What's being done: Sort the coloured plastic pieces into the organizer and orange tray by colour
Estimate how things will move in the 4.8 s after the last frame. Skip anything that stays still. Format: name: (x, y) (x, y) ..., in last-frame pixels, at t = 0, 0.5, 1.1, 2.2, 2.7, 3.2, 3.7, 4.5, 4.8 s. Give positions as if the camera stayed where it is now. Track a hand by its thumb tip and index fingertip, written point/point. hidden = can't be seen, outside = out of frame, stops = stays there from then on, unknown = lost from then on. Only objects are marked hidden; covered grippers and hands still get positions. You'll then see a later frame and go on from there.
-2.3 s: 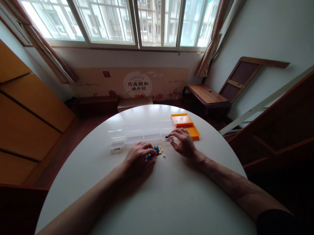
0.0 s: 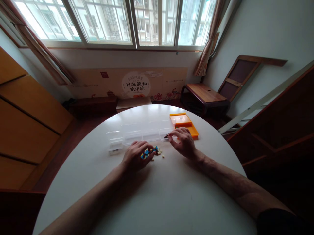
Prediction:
small brown plastic piece: hidden hidden (159, 152) (168, 138) hidden hidden hidden hidden hidden
small brown plastic piece: hidden hidden hidden hidden hidden (153, 149) (157, 152) (169, 135) hidden
right hand: (169, 137)/(169, 138) (162, 153)/(156, 151) (162, 153)/(159, 153) (169, 140)/(166, 138) (161, 156)/(158, 153) (160, 156)/(158, 151) (159, 155)/(158, 153) (171, 135)/(170, 135) (162, 152)/(161, 151)

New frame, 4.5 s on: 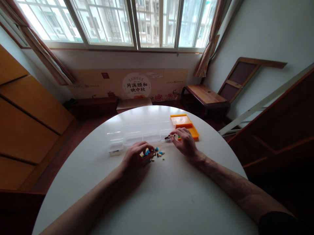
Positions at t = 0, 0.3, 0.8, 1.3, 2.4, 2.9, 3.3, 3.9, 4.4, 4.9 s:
small brown plastic piece: hidden hidden (157, 154) (160, 154) (170, 136) (169, 137) hidden hidden hidden hidden
small brown plastic piece: hidden hidden hidden hidden hidden hidden (156, 151) (159, 152) (171, 135) (169, 137)
left hand: (154, 152)/(154, 152) (154, 153)/(153, 154) (155, 154)/(155, 155) (154, 154)/(154, 155) (157, 158)/(158, 158) (156, 157)/(157, 158) (156, 153)/(155, 154) (156, 153)/(156, 154) (152, 152)/(154, 152) (154, 156)/(155, 156)
right hand: (172, 136)/(171, 136) (163, 153)/(162, 153) (161, 158)/(157, 156) (161, 156)/(160, 156) (171, 137)/(172, 138) (171, 138)/(170, 136) (162, 155)/(159, 153) (162, 154)/(160, 153) (172, 136)/(172, 137) (171, 138)/(170, 138)

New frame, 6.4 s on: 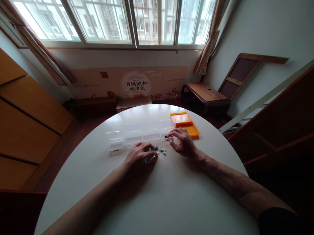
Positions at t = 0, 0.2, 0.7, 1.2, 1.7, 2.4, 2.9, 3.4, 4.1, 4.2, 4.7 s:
small brown plastic piece: hidden hidden (156, 152) (158, 153) (169, 134) hidden hidden hidden hidden hidden hidden
small brown plastic piece: hidden hidden hidden hidden hidden hidden (160, 152) (170, 132) hidden hidden hidden
left hand: (155, 156)/(157, 156) (155, 156)/(157, 156) (155, 153)/(156, 153) (157, 153)/(157, 154) (152, 152)/(153, 151) stops
right hand: (170, 138)/(168, 138) (170, 140)/(168, 139) (164, 150)/(162, 151) (160, 155)/(159, 156) (171, 135)/(171, 135) (162, 152)/(154, 151) (162, 152)/(160, 153) (172, 134)/(170, 133) (160, 154)/(159, 151) (161, 153)/(159, 151) (162, 153)/(156, 151)

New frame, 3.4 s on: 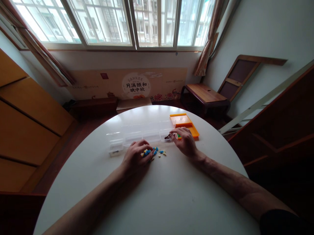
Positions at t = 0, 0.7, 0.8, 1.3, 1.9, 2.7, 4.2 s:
small brown plastic piece: hidden hidden hidden hidden (161, 154) (171, 133) hidden
left hand: (153, 151)/(153, 152) (156, 152)/(155, 153) (156, 152)/(155, 153) (154, 151)/(154, 151) (149, 156)/(152, 154) (148, 157)/(151, 158) (156, 154)/(155, 155)
right hand: (172, 135)/(170, 134) (160, 155)/(158, 152) (160, 154)/(159, 153) (162, 154)/(156, 152) (161, 154)/(161, 154) (171, 135)/(170, 134) (161, 156)/(161, 153)

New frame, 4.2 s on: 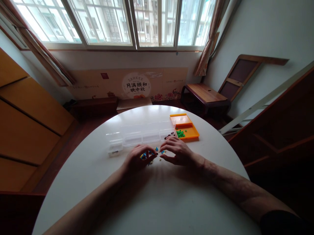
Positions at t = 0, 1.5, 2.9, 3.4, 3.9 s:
small brown plastic piece: hidden hidden (152, 157) (170, 135) (169, 137)
left hand: (156, 155)/(155, 156) (142, 163)/(144, 160) (150, 160)/(150, 159) (138, 158)/(140, 159) (140, 164)/(140, 163)
right hand: (161, 157)/(160, 153) (161, 158)/(158, 158) (153, 159)/(153, 158) (172, 135)/(172, 137) (170, 138)/(170, 138)

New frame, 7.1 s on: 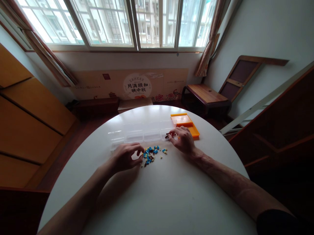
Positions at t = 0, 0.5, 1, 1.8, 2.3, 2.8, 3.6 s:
small brown plastic piece: hidden (146, 150) (153, 150) (158, 151) (169, 133) hidden hidden
left hand: (141, 155)/(143, 154) (144, 151)/(145, 153) (153, 151)/(153, 151) (155, 153)/(156, 153) (146, 154)/(147, 154) (149, 157)/(151, 157) (149, 155)/(149, 157)
right hand: (169, 135)/(170, 135) (169, 137)/(169, 138) (161, 152)/(159, 151) (159, 153)/(160, 152) (170, 135)/(169, 136) (158, 159)/(152, 156) (160, 158)/(159, 158)

